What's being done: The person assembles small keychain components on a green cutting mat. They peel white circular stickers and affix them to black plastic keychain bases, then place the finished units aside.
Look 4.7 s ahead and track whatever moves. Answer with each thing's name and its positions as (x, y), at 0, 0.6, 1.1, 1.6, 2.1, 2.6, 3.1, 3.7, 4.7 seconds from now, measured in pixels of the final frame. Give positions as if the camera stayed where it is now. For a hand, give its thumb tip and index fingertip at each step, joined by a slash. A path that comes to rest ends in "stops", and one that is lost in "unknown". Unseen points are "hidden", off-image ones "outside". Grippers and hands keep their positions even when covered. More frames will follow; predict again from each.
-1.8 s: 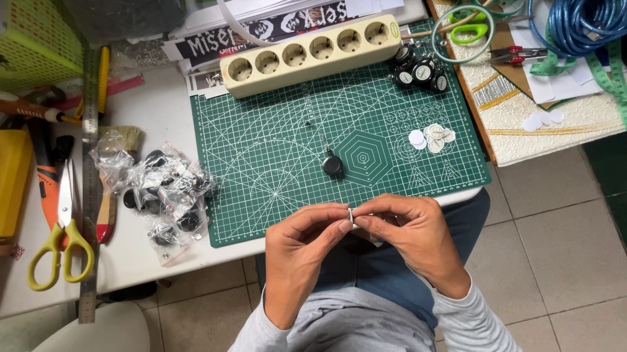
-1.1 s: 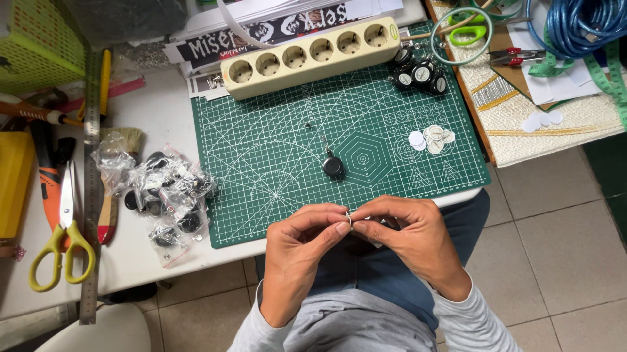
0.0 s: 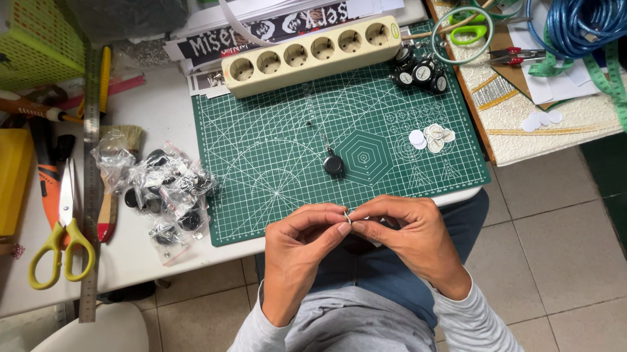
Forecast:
right hand: (358, 227)/(352, 217) (358, 229)/(352, 218) (358, 228)/(352, 219) (359, 228)/(353, 218) (359, 227)/(352, 217) (359, 228)/(352, 218) (360, 227)/(354, 217) (359, 224)/(364, 202) (359, 224)/(363, 199)

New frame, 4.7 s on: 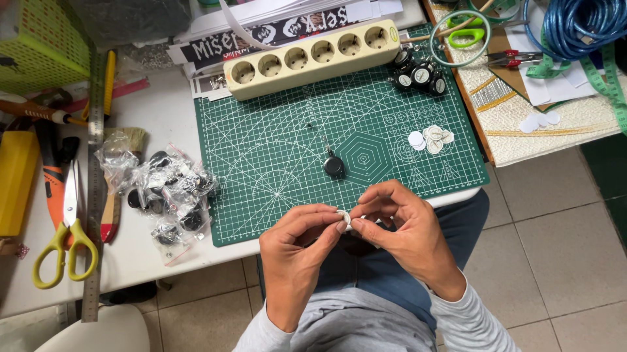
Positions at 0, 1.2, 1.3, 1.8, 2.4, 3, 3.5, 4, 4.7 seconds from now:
round white printed sticker: (346, 219) (349, 218) (349, 219) (350, 222) (321, 225) (346, 219) (292, 241) (313, 265) (317, 265)
white circular sticker backing: hidden hidden hidden (356, 223) (453, 173) (578, 137) (533, 136) stops
left hand: (339, 226)/(339, 216) (346, 229)/(343, 216) (348, 230)/(345, 217) (342, 227)/(345, 220) (309, 221)/(315, 221) (335, 217)/(343, 216) (295, 238)/(394, 203) (306, 252)/(418, 218) (313, 250)/(418, 216)
right hand: (358, 224)/(362, 200) (360, 223)/(367, 187) (360, 224)/(366, 187) (359, 225)/(367, 189) (470, 179)/(470, 163) (560, 132)/(572, 118) (355, 275)/(367, 232) (323, 279)/(319, 243) (324, 280)/(322, 255)

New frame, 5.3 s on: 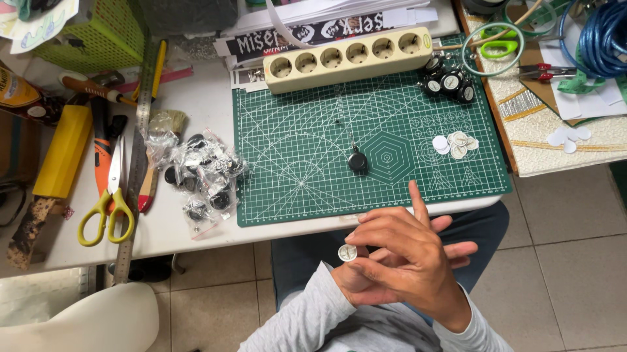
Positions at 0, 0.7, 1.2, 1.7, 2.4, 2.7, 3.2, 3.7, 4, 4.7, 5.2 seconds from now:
round white printed sticker: (347, 252) (355, 257) (355, 261) (380, 234) (363, 176) (361, 179) (361, 185) stops
black round keychain base: (358, 162) (358, 162) (358, 162) (358, 162) (358, 162) (358, 162) (354, 174) (355, 174) (355, 176) stops
left hand: (375, 240)/(445, 221) (385, 239)/(452, 222) (381, 244)/(446, 224) (397, 261)/(421, 241) (342, 180)/(337, 157) (346, 184)/(340, 158) (350, 187)/(343, 168) (351, 188)/(345, 169) (352, 189)/(345, 170) stops
right hand: (353, 270)/(354, 242) (361, 272)/(363, 249) (362, 275)/(362, 250) (391, 246)/(387, 224) (367, 186)/(367, 169) (364, 189)/(363, 172) (365, 196)/(363, 177) (365, 197)/(363, 180) (366, 198)/(364, 182) stops

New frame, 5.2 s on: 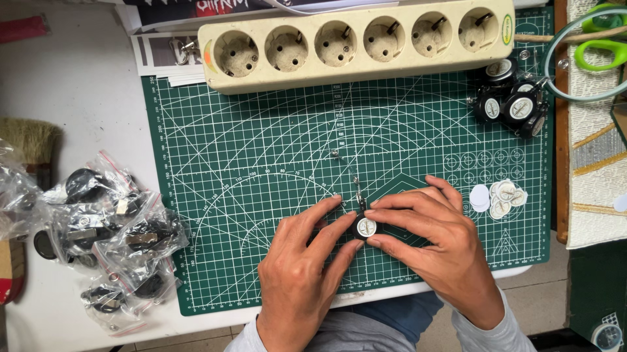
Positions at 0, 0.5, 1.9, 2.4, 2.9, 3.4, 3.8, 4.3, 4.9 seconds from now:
left hand: (357, 244)/(350, 213) (358, 243)/(351, 213) (359, 242)/(354, 214) (358, 243)/(353, 214) (360, 242)/(353, 213) (351, 246)/(362, 220) stops
right hand: (372, 244)/(370, 220) (374, 243)/(371, 217) (375, 242)/(372, 220) (375, 242)/(372, 220) (376, 241)/(373, 219) (377, 241)/(373, 220) (374, 241)/(373, 214) (375, 246)/(375, 215) (374, 258)/(374, 227)

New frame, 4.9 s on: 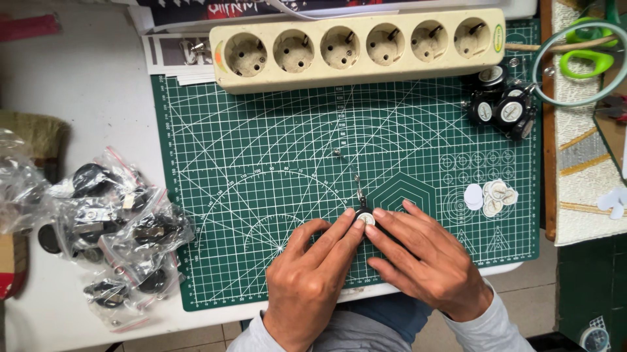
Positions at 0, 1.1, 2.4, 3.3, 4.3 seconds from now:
round white printed sticker: (365, 220) (363, 241) (377, 244) (379, 240) (379, 247)
black round keychain base: (364, 219) (364, 239) (378, 241) stops
left hand: (350, 245)/(359, 219) (361, 251)/(360, 218) (373, 248)/(379, 222) (373, 248)/(379, 220) (377, 250)/(374, 227)
right hand: (370, 259)/(370, 227) (377, 249)/(376, 224) (390, 248)/(388, 225) (386, 246)/(392, 228) (390, 248)/(391, 238)

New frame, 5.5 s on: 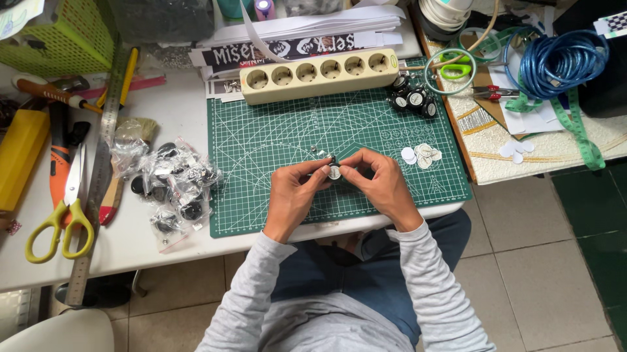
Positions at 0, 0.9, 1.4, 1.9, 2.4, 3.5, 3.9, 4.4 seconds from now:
round white printed sticker: (334, 172) (334, 174) (339, 176) (368, 153) (413, 105) hidden hidden hidden
black round keychain base: (334, 170) (334, 172) (339, 174) (369, 151) (413, 103) hidden hidden hidden
black keychain base in clear bag: hidden hidden hidden hidden hidden (183, 172) (289, 194) (290, 196)
left hand: (328, 169)/(332, 158) (331, 176)/(332, 158) (330, 176)/(335, 161) (329, 170)/(328, 154) (334, 173)/(334, 163) (169, 166)/(173, 160) (274, 190)/(275, 175) (263, 180)/(277, 170)
right hand: (342, 170)/(343, 170) (339, 177)/(343, 170) (346, 173)/(346, 168) (379, 153)/(376, 144) (414, 88)/(418, 85) (332, 185)/(330, 176) (306, 208)/(308, 191) (314, 205)/(315, 207)

